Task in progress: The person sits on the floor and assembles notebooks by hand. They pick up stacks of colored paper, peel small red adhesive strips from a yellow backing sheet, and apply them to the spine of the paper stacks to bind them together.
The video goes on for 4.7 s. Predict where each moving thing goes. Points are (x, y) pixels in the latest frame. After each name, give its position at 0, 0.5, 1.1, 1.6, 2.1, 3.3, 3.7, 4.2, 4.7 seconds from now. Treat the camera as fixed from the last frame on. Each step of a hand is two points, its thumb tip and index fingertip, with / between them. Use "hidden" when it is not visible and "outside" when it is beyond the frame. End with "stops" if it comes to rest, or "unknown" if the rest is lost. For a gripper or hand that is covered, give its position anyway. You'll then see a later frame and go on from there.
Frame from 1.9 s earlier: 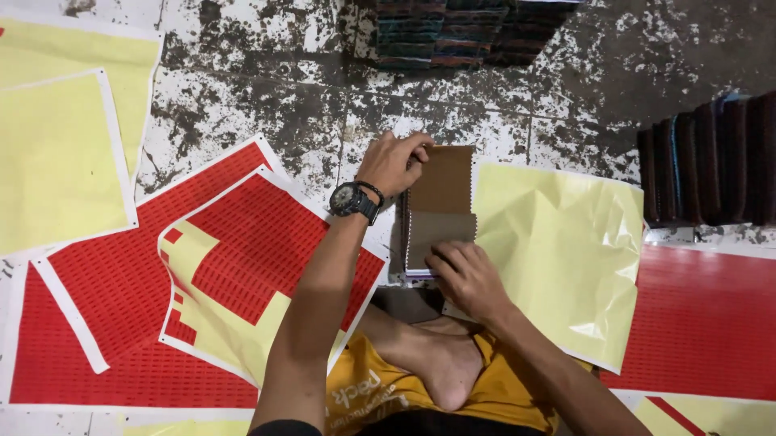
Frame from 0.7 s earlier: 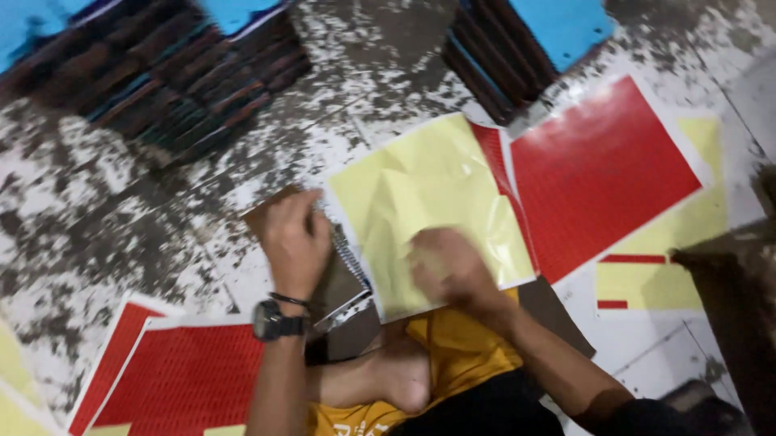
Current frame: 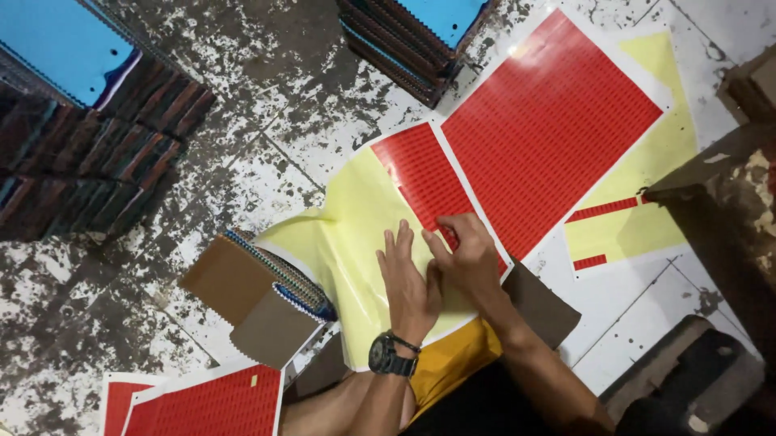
yellow backing sheet with a band of red stickers: (390, 242) (384, 247) (383, 250) stops
small red sticker: hidden hidden hidden (390, 223) (397, 223) (389, 218) (392, 228) (407, 216) (385, 215)
small red sticker: hidden hidden hidden (424, 237) (423, 236) (416, 240) (371, 212) (379, 199) (356, 204)
small red sticker: hidden hidden hidden hidden hidden hidden (430, 215) (426, 230) (407, 229)
left hand: (433, 262)/(410, 230) (425, 243)/(421, 241) (418, 251)/(388, 223) (424, 245)/(389, 218) (428, 243)/(394, 221) (415, 246)/(369, 220) (410, 244)/(365, 216) (422, 233)/(377, 198) (376, 235)/(357, 208)
right hand: (426, 234)/(439, 220) (435, 253)/(431, 239) (419, 238)/(424, 229) (431, 262)/(430, 239) (432, 260)/(431, 238) (426, 227)/(440, 215) (425, 223)/(435, 219) (441, 236)/(435, 214) (423, 217)/(431, 216)

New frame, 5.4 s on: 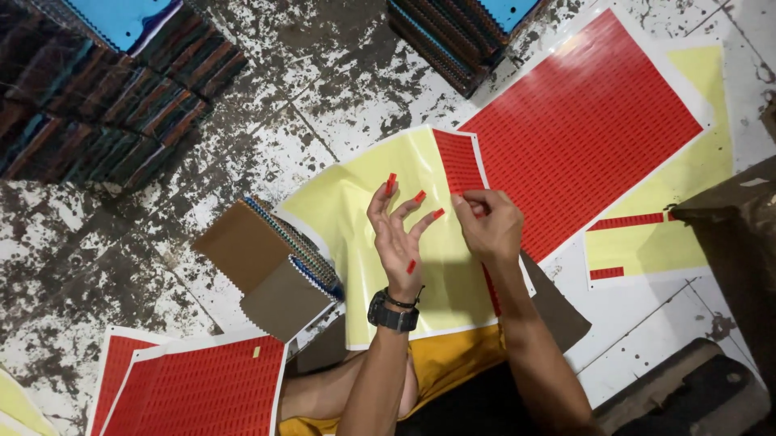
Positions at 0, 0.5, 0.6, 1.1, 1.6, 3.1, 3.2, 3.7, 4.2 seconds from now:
fabric swatch book: (267, 269) (267, 269) (267, 269) (267, 269) (267, 269) (292, 260) stops
small red sticker: (420, 197) (419, 195) (419, 195) (420, 197) (398, 188) hidden hidden hidden hidden
small red sticker: (390, 182) (391, 181) (391, 181) (392, 182) (368, 178) hidden hidden hidden (163, 254)
small red sticker: (438, 213) (439, 211) (437, 211) (437, 213) (420, 204) hidden hidden hidden hidden
small red sticker: (411, 266) (411, 261) (411, 260) (413, 263) (389, 252) (227, 292) (223, 292) (218, 282) (217, 297)
small red sticker: (457, 196) (438, 231) (434, 238) (412, 280) (391, 269) hidden hidden hidden (219, 305)
small red sticker: hidden hidden hidden (453, 187) hidden (202, 250) (205, 245) (208, 241) hidden
left hand: (380, 218)/(387, 185) (375, 213)/(386, 182) (375, 215)/(386, 182) (378, 218)/(387, 185) (349, 214)/(360, 182) (204, 260)/(191, 249) (199, 262)/(188, 247) (200, 251)/(185, 251) (188, 265)/(171, 257)
right hand: (452, 201)/(465, 196) (409, 278)/(420, 272) (407, 276)/(417, 266) (451, 194)/(462, 190) (409, 265)/(419, 261) (208, 245)/(210, 244) (211, 242)/(213, 238) (227, 239)/(220, 218) (212, 236)/(221, 237)

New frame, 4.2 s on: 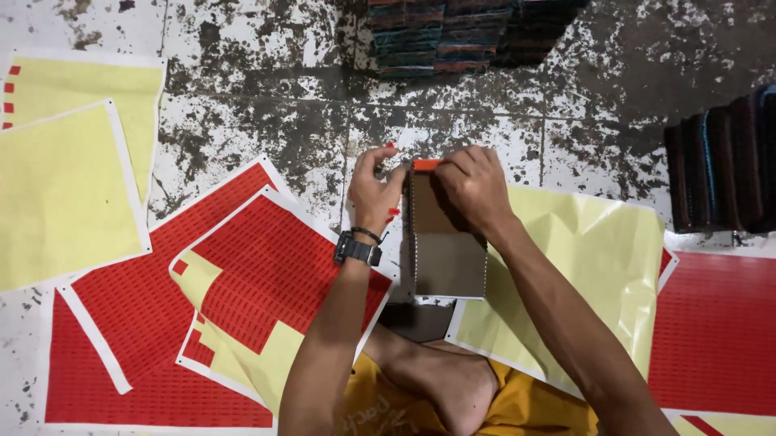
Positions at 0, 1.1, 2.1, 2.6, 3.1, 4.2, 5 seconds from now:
small red sticker: (390, 147) (421, 165) hidden hidden hidden hidden hidden
small red sticker: hidden hidden hidden hidden hidden (416, 182) (422, 167)
left hand: (398, 170)/(393, 154) (396, 180)/(413, 171) (389, 180)/(399, 147) (390, 182)/(405, 164) (397, 180)/(415, 171) (394, 176)/(402, 143) (403, 182)/(417, 172)
right hand: (435, 165)/(438, 171) (431, 172)/(428, 170) (430, 191)/(429, 179) (431, 173)/(430, 173) (428, 173)/(426, 170) (430, 188)/(426, 183) (432, 178)/(431, 156)

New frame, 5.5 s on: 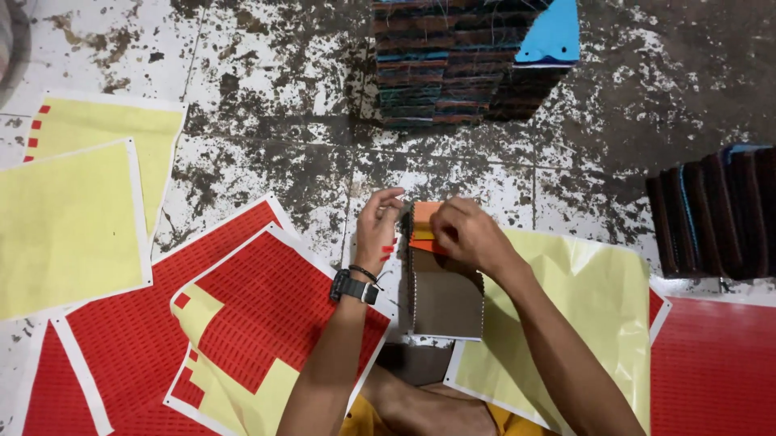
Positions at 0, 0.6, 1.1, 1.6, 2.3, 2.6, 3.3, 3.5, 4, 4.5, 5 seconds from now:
small red sticker: (388, 249) (410, 242) (423, 210) (420, 209) hidden hidden hidden hidden hidden hidden hidden
small red sticker: (384, 258) (406, 250) hidden hidden (399, 241) (414, 237) (421, 209) (421, 209) hidden hidden hidden
small red sticker: hidden hidden hidden hidden hidden hidden hidden hidden hidden (390, 246) (416, 238)
left hand: (394, 212)/(402, 192) (410, 190)/(417, 185) (395, 210)/(405, 206) (403, 220)/(419, 213) (400, 195)/(419, 185) (406, 193)/(420, 186) (392, 218)/(404, 214) (406, 220)/(418, 216) (397, 222)/(413, 210) (398, 197)/(414, 188) (404, 189)/(415, 179)
right hand: (435, 234)/(436, 229) (419, 237)/(415, 234) (431, 213)/(430, 215) (428, 216)/(428, 209) (427, 247)/(422, 233) (424, 235)/(418, 238) (433, 215)/(427, 214) (428, 217)/(425, 215) (438, 210)/(436, 209) (429, 249)/(429, 237) (426, 245)/(421, 243)

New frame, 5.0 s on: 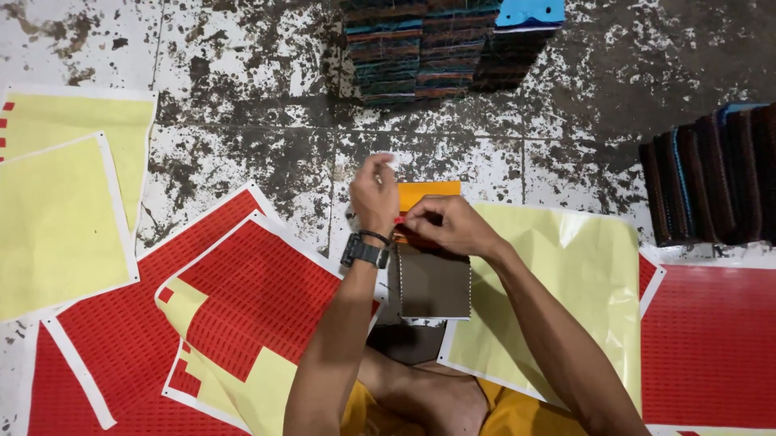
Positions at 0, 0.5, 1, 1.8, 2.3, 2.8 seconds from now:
small red sticker: (399, 220) (406, 190) (405, 190) hidden hidden hidden
left hand: (385, 170)/(395, 158) (380, 202)/(391, 198) (388, 204)/(402, 194) (395, 189)/(409, 186) (389, 187)/(408, 182) (401, 209)/(413, 187)
right hand: (410, 227)/(405, 225) (414, 199)/(410, 196) (426, 194)/(422, 177) (420, 241)/(414, 208) (433, 216)/(424, 199) (424, 329)/(424, 303)

